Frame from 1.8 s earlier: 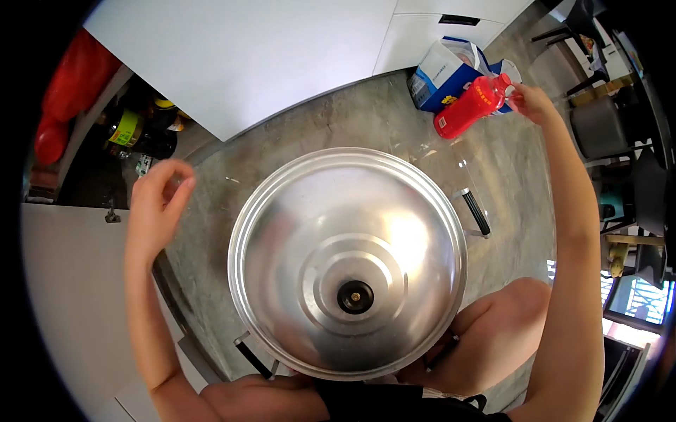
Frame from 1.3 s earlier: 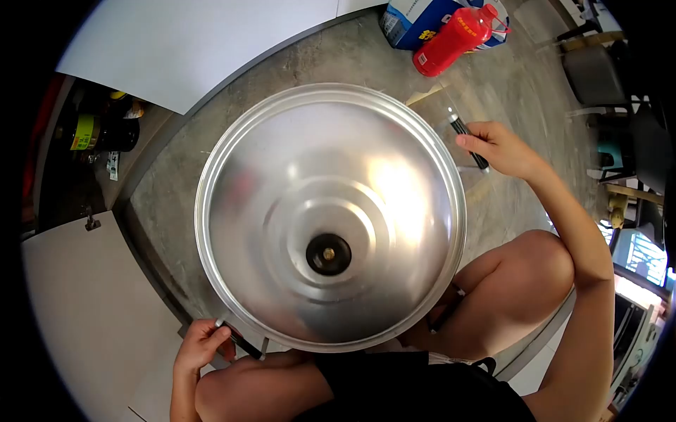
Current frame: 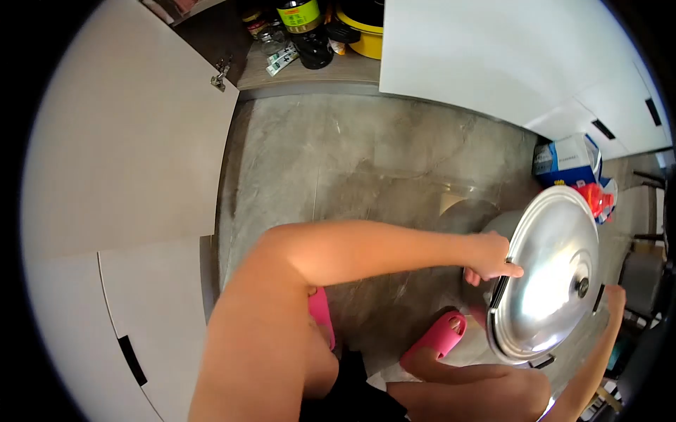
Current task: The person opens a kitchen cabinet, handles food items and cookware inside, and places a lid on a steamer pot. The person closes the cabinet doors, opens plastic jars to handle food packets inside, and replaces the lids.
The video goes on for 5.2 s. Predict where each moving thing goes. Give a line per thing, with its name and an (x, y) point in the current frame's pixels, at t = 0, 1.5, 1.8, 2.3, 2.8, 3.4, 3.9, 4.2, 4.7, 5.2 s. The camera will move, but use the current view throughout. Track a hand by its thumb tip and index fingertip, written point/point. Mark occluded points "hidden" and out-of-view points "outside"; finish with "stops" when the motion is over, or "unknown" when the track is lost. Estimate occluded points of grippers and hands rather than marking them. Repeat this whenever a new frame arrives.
steel steamer pot with lid: (537, 276) (598, 285) stops
white cabinet door with black handle: (481, 55) (606, 151) (620, 162) (581, 17) hidden hidden hidden hidden hidden hidden
left hand: (518, 271)/(487, 277) (350, 91)/(348, 83) (362, 93)/(362, 91) unknown
right hand: (615, 279)/(614, 292) (560, 275)/(579, 216) (561, 279)/(582, 232) (538, 114)/(532, 76) unknown

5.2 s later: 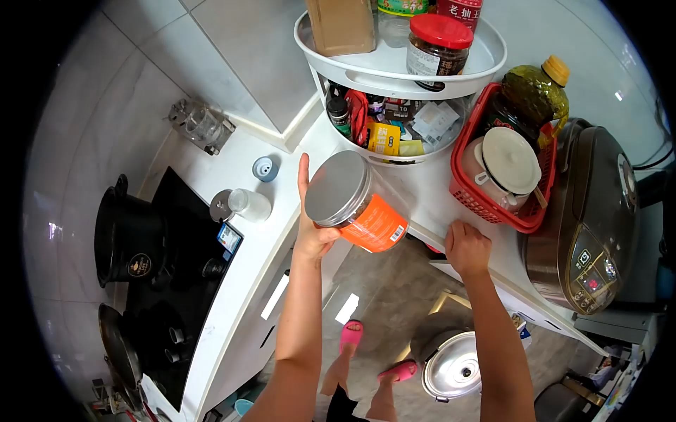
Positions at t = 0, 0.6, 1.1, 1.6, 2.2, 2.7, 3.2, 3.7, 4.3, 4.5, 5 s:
clear jar with orange label: (364, 209) (344, 255) (339, 256) (345, 252) (351, 254) (345, 258) (353, 262) (357, 265) (365, 262) (378, 265) (395, 325)
round silver jar lid: (337, 188) (317, 218) (322, 220) (335, 214) (344, 219) (340, 224) (346, 228) (352, 236) (364, 230) (377, 232) (402, 330)
clear packet of orange-brown food: hidden (350, 256) (345, 260) (346, 259) (354, 263) (351, 269) (356, 272) (358, 274) (367, 272) (385, 276) hidden
left hand: (338, 233)/(307, 157) (307, 210)/(337, 161) (315, 228)/(352, 202) (321, 219)/(361, 204) (318, 226)/(364, 207) (330, 235)/(360, 214) (326, 226)/(369, 210) (328, 226)/(367, 215) (341, 222)/(380, 214) (339, 242)/(381, 220) (407, 353)/(390, 300)
right hand: (452, 230)/(456, 231) (452, 230)/(456, 231) (450, 230)/(454, 231) (451, 228)/(456, 230) (453, 229)/(457, 230) (452, 229)/(456, 230) (452, 228)/(456, 229) (452, 227)/(456, 229) (452, 228)/(457, 230) (451, 228)/(456, 229) (387, 350)/(397, 306)

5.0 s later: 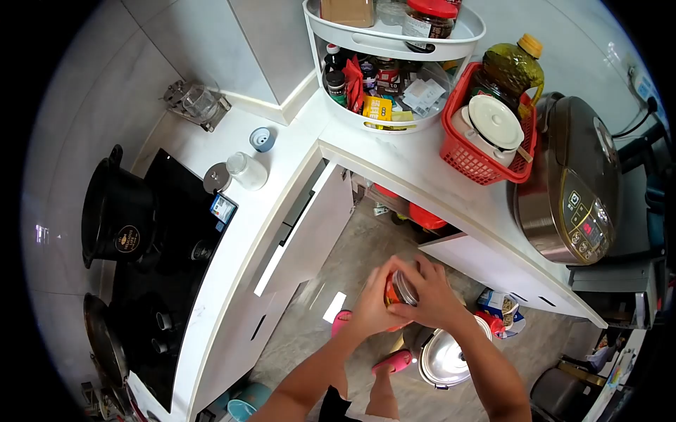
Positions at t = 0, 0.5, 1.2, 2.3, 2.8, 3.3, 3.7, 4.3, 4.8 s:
clear jar with orange label: (396, 291) (405, 361) (388, 382) (371, 308) (306, 302) (269, 320) (258, 339) (223, 365) (208, 390)
round silver jar lid: (406, 289) (423, 355) (497, 285) (478, 207) stops
clear packet of orange-brown food: hidden hidden (371, 321) (354, 243) (334, 202) (324, 204) (324, 229) (300, 247) (275, 245)
left hand: (413, 315)/(392, 257) (405, 386)/(419, 331) outside/(393, 351) (393, 368)/(314, 240) (355, 381)/(250, 237) (312, 381)/(221, 272) (289, 378)/(211, 299) (254, 406)/(189, 331) outside/(174, 369)
right hand: (394, 310)/(400, 261) (406, 378)/(410, 342) (548, 277)/(505, 254) (429, 328)/(426, 313) (321, 130)/(352, 160) (338, 180)/(291, 169) (274, 354)/(257, 254) outside/(175, 370) outside/(124, 384)

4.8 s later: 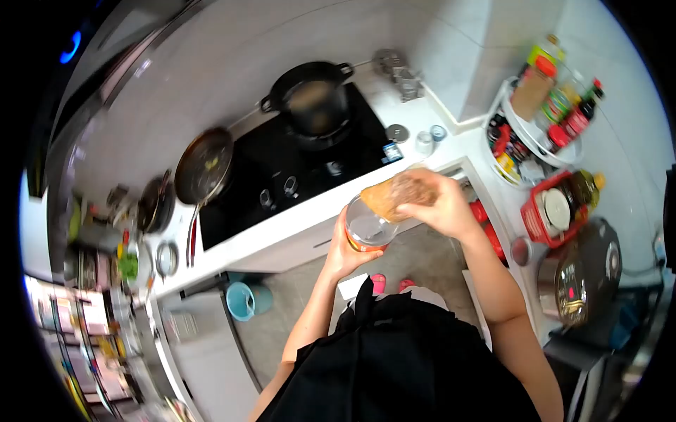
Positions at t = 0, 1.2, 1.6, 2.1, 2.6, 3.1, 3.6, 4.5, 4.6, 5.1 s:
clear jar with orange label: (371, 224) (237, 391) (242, 351) (326, 300) (421, 273) (429, 269) (402, 279) (393, 267) (398, 257) (395, 244)
round silver jar lid: (521, 251) hidden hidden (522, 249) (468, 256) (451, 272) (416, 281) (412, 279) (421, 270) (427, 244)
clear packet of orange-brown food: (397, 195) (245, 302) (245, 302) (245, 302) (245, 302) (245, 302) (245, 302) hidden hidden hidden
left hand: (382, 254)/(350, 204) (246, 395)/(238, 391) (234, 367)/(241, 350) (319, 318)/(317, 287) (418, 299)/(409, 256) (417, 293)/(428, 245) (392, 299)/(416, 258) (381, 242)/(402, 260) (384, 250)/(398, 242) (373, 257)/(378, 215)
right hand: (402, 210)/(402, 179) (219, 325)/(227, 310) (365, 304)/(368, 298) (502, 258)/(520, 253) (491, 259)/(484, 251) (460, 266)/(463, 246) (404, 293)/(417, 261) (394, 295)/(413, 258) (413, 275)/(436, 243) (423, 252)/(435, 218)

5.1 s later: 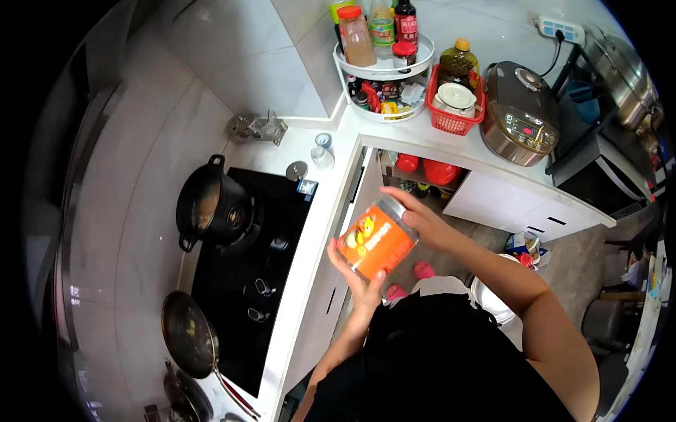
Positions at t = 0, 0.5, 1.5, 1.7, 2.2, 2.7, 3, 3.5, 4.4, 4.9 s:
clear jar with orange label: (377, 241) (370, 236) (366, 240) (358, 241) (358, 249) (364, 250) (367, 245) (366, 245) (360, 238) (360, 239)
round silver jar lid: (398, 216) (398, 215) (393, 219) (398, 219) (388, 237) (393, 224) (394, 223) (395, 227) (366, 209) (361, 208)
left hand: (372, 266)/(342, 236) (358, 258)/(346, 229) (362, 274)/(327, 231) (319, 259)/(351, 233) (335, 269)/(332, 233) (377, 284)/(321, 238) (379, 281)/(320, 240) (374, 281)/(319, 237) (325, 244)/(364, 237) (330, 251)/(356, 235)
right hand: (401, 221)/(383, 192) (403, 226)/(388, 186) (406, 252)/(381, 195) (414, 260)/(379, 193) (410, 269)/(366, 210) (404, 232)/(381, 191) (404, 232)/(380, 188) (397, 233)/(376, 198) (380, 201)/(371, 200) (369, 222)/(369, 205)

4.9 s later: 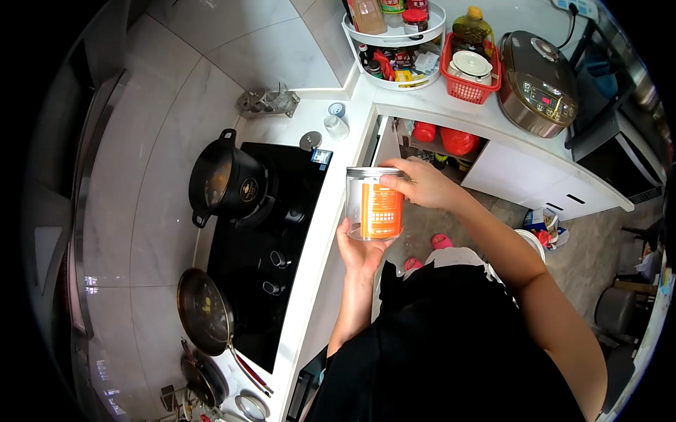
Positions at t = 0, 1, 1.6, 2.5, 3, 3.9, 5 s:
white cabinet door with black handle: (512, 175) (512, 175) (512, 175) (512, 175) (488, 162) (519, 145) (465, 130)
white cabinet door with black handle: (386, 142) (386, 142) (386, 142) (386, 142) (386, 142) (423, 132) (395, 120)
clear jar with orange label: (375, 205) (423, 179) (436, 142) (439, 138) (430, 128) hidden hidden
round silver jar lid: (375, 172) (430, 167) (436, 135) (441, 132) (430, 124) hidden hidden
left hand: (343, 217)/(371, 201) (395, 235)/(381, 225) (414, 256)/(408, 251) (401, 236)/(397, 229) (374, 191)/(362, 178) (429, 189)/(415, 191) (479, 155)/(469, 154)
right hand: (383, 186)/(383, 169) (426, 183)/(437, 164) (433, 146)/(445, 132) (439, 144)/(454, 127) (459, 132)/(461, 132) (465, 117)/(470, 122) (465, 114)/(470, 117)

